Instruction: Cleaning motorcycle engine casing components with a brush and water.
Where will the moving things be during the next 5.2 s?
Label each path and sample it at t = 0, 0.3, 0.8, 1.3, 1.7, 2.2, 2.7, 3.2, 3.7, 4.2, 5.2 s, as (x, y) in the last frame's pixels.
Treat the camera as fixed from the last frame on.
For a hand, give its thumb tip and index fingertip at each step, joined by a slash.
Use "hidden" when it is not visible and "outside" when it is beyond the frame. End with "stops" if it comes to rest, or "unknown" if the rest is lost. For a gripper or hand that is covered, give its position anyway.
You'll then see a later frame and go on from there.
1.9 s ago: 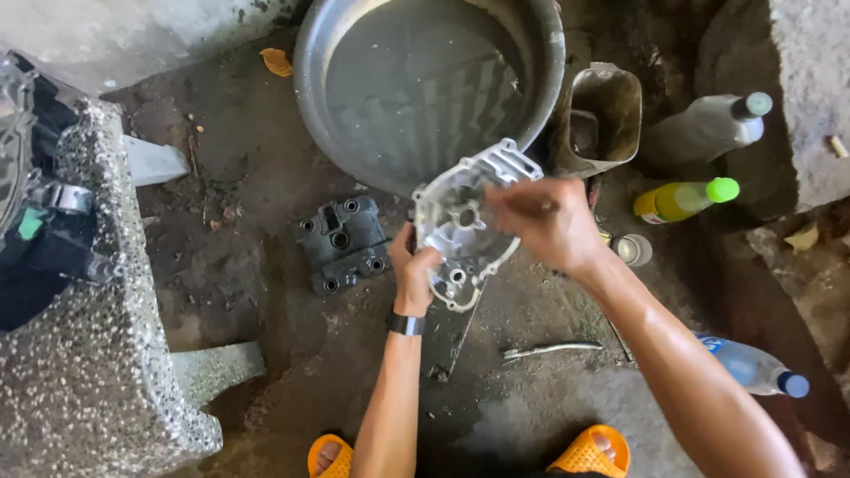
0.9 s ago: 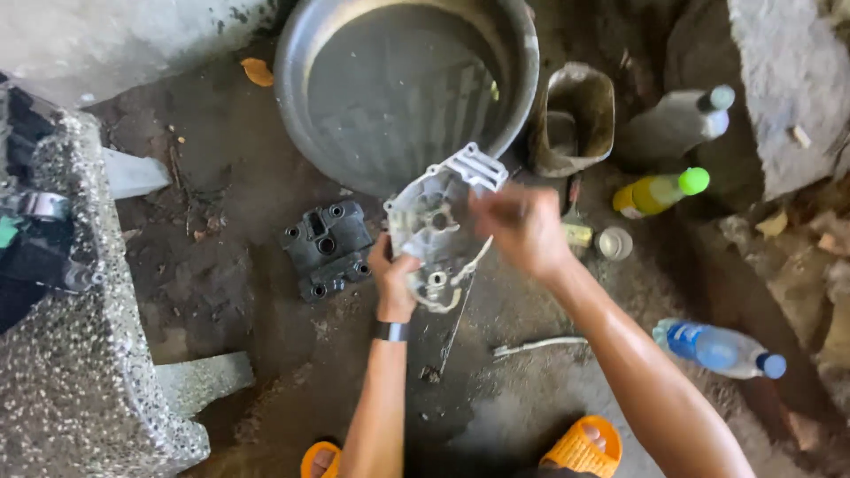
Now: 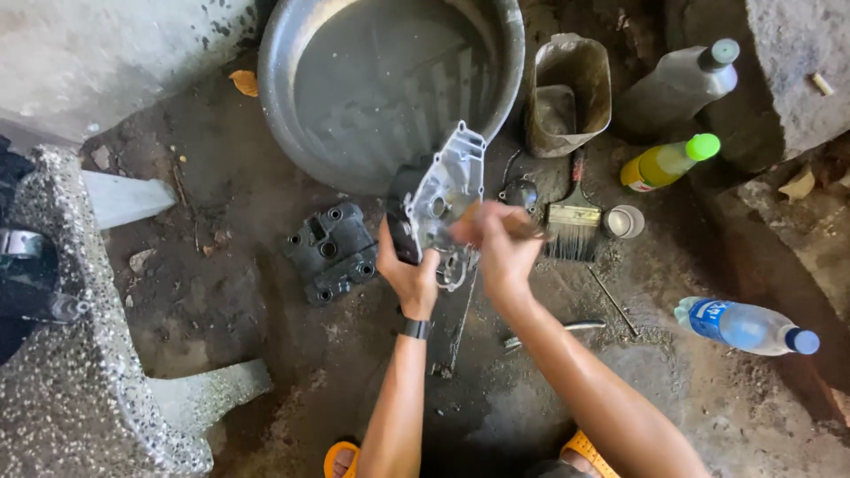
silver engine casing cover: (438, 206) (444, 202) (442, 209) (435, 206) (424, 198) (441, 212) (422, 257) (431, 244) (438, 236) (400, 235) (400, 232)
small wooden-handled paintbrush: (483, 226) (469, 237) (479, 232) (467, 240) (475, 253) (477, 225) (482, 263) (476, 251) (471, 263) (479, 245) (478, 245)
left hand: (423, 246)/(395, 210) (424, 244)/(394, 203) (422, 248)/(399, 205) (410, 244)/(401, 218) (411, 243)/(394, 213) (427, 240)/(395, 199) (409, 251)/(400, 210) (426, 215)/(426, 211) (436, 207)/(428, 207) (373, 213)/(391, 192) (369, 207)/(386, 185)
right hand: (490, 205)/(482, 208) (473, 205)/(475, 224) (469, 229)/(465, 232) (460, 259)/(456, 251) (464, 262)/(462, 257) (474, 248)/(464, 237) (474, 270)/(468, 265) (470, 257)/(468, 246) (471, 261)/(470, 261) (468, 258)/(459, 260) (473, 250)/(467, 247)

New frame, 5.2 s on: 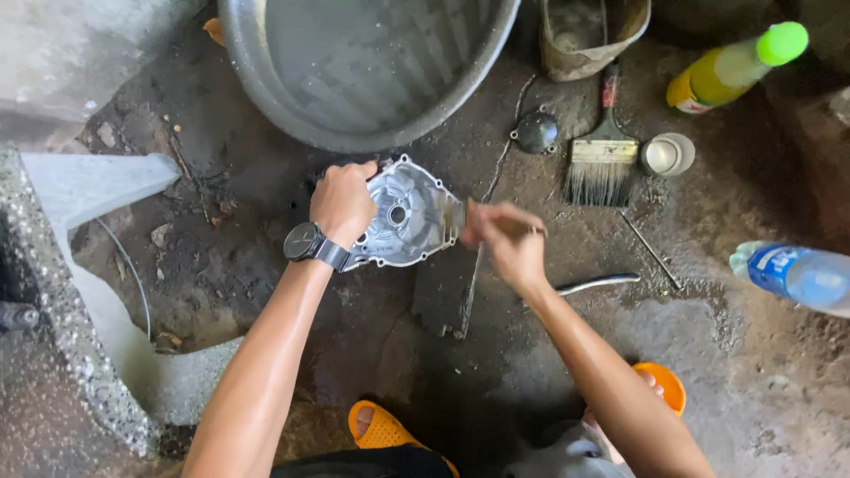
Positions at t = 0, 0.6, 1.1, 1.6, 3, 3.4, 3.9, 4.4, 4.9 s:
silver engine casing cover: (396, 214) (392, 220) (393, 220) (392, 224) (416, 235) (419, 232) (421, 236) (425, 234) (465, 169)
small wooden-handled paintbrush: (483, 220) (488, 216) (485, 217) (481, 233) (463, 229) (470, 208) (490, 210) (454, 255) (486, 206)
left hand: (359, 192)/(376, 164) (357, 197)/(373, 173) (357, 198)/(377, 173) (358, 196)/(375, 170) (400, 191)/(404, 198) (402, 185)/(408, 189) (399, 194)/(409, 182) (399, 196)/(414, 179) (408, 194)/(413, 141)
right hand: (478, 227)/(471, 224) (484, 221)/(477, 215) (480, 221)/(473, 219) (478, 238)/(471, 235) (460, 239)/(447, 223) (464, 225)/(457, 222) (492, 212)/(486, 204) (451, 248)/(442, 246) (487, 189)/(483, 194)

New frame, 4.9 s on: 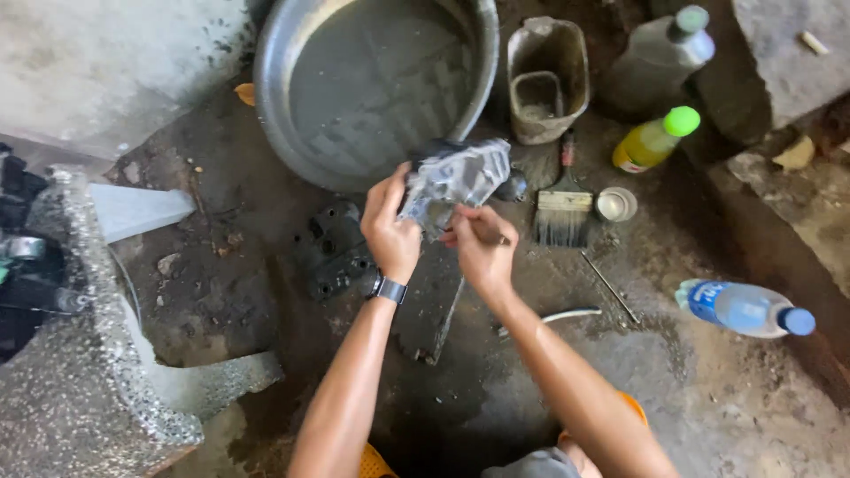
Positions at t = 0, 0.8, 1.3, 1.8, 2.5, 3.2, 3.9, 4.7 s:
silver engine casing cover: (449, 189) (454, 197) (450, 195) (451, 198) (456, 203) (432, 192) (431, 188) (421, 205)
small wooden-handled paintbrush: (467, 223) (476, 240) (484, 231) (492, 215) (472, 241) (467, 258) (489, 195) (499, 170)
left hand: (401, 208)/(407, 162) (430, 240)/(408, 215) (428, 236)/(396, 208) (425, 237)/(398, 208) (421, 237)/(393, 206) (420, 236)/(405, 211) (419, 228)/(380, 211) (394, 229)/(398, 225)
right hand: (468, 208)/(465, 212) (478, 215)/(475, 224) (479, 221)/(479, 217) (494, 204)/(493, 202) (474, 225)/(469, 226) (462, 267)/(456, 255) (481, 203)/(481, 201) (480, 176)/(471, 164)

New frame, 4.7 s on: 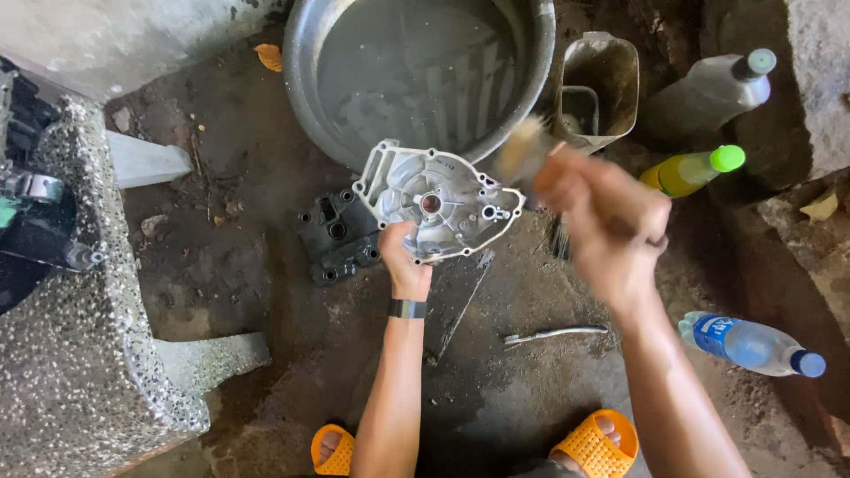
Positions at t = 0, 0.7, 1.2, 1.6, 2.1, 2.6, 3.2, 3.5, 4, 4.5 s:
silver engine casing cover: (433, 203) (447, 208) (476, 202) (473, 202) (477, 208) (473, 206) (486, 213) (481, 210) (487, 217) (489, 217)
small wooden-handled paintbrush: (571, 179) (502, 217) (458, 225) (477, 252) (494, 241) (510, 241) (499, 238) (503, 250) (494, 262) (497, 258)
left hand: (402, 224)/(405, 220) (424, 224)/(415, 203) (432, 215)/(437, 201) (433, 213)/(436, 198) (438, 223)/(434, 191) (431, 225)/(421, 191) (431, 227)/(440, 205) (422, 221)/(438, 204) (443, 223)/(442, 203) (451, 223)/(447, 198)
right hand: (550, 182)/(540, 168) (494, 206)/(495, 204) (453, 242)/(452, 222) (476, 257)/(468, 245) (496, 251)/(482, 240) (498, 239)/(492, 238) (474, 233)/(465, 235) (484, 247)/(474, 244) (471, 263)/(463, 258) (474, 254)/(471, 250)

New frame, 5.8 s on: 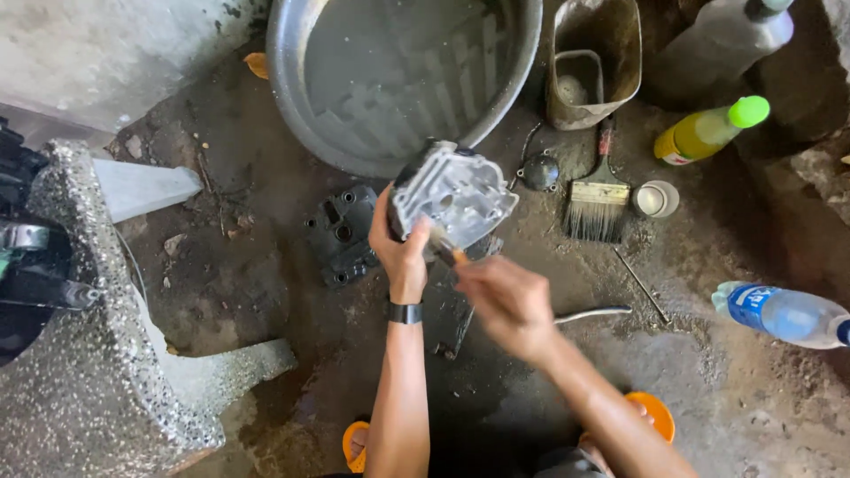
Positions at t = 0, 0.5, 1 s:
silver engine casing cover: (450, 198) (427, 203) (432, 204)
small wooden-handled paintbrush: (462, 262) (465, 270) (502, 245)
left hand: (424, 221)/(397, 186) (401, 218)/(383, 194) (410, 215)/(393, 189)
right hand: (480, 279)/(472, 269) (486, 290)/(472, 269) (516, 270)/(499, 246)

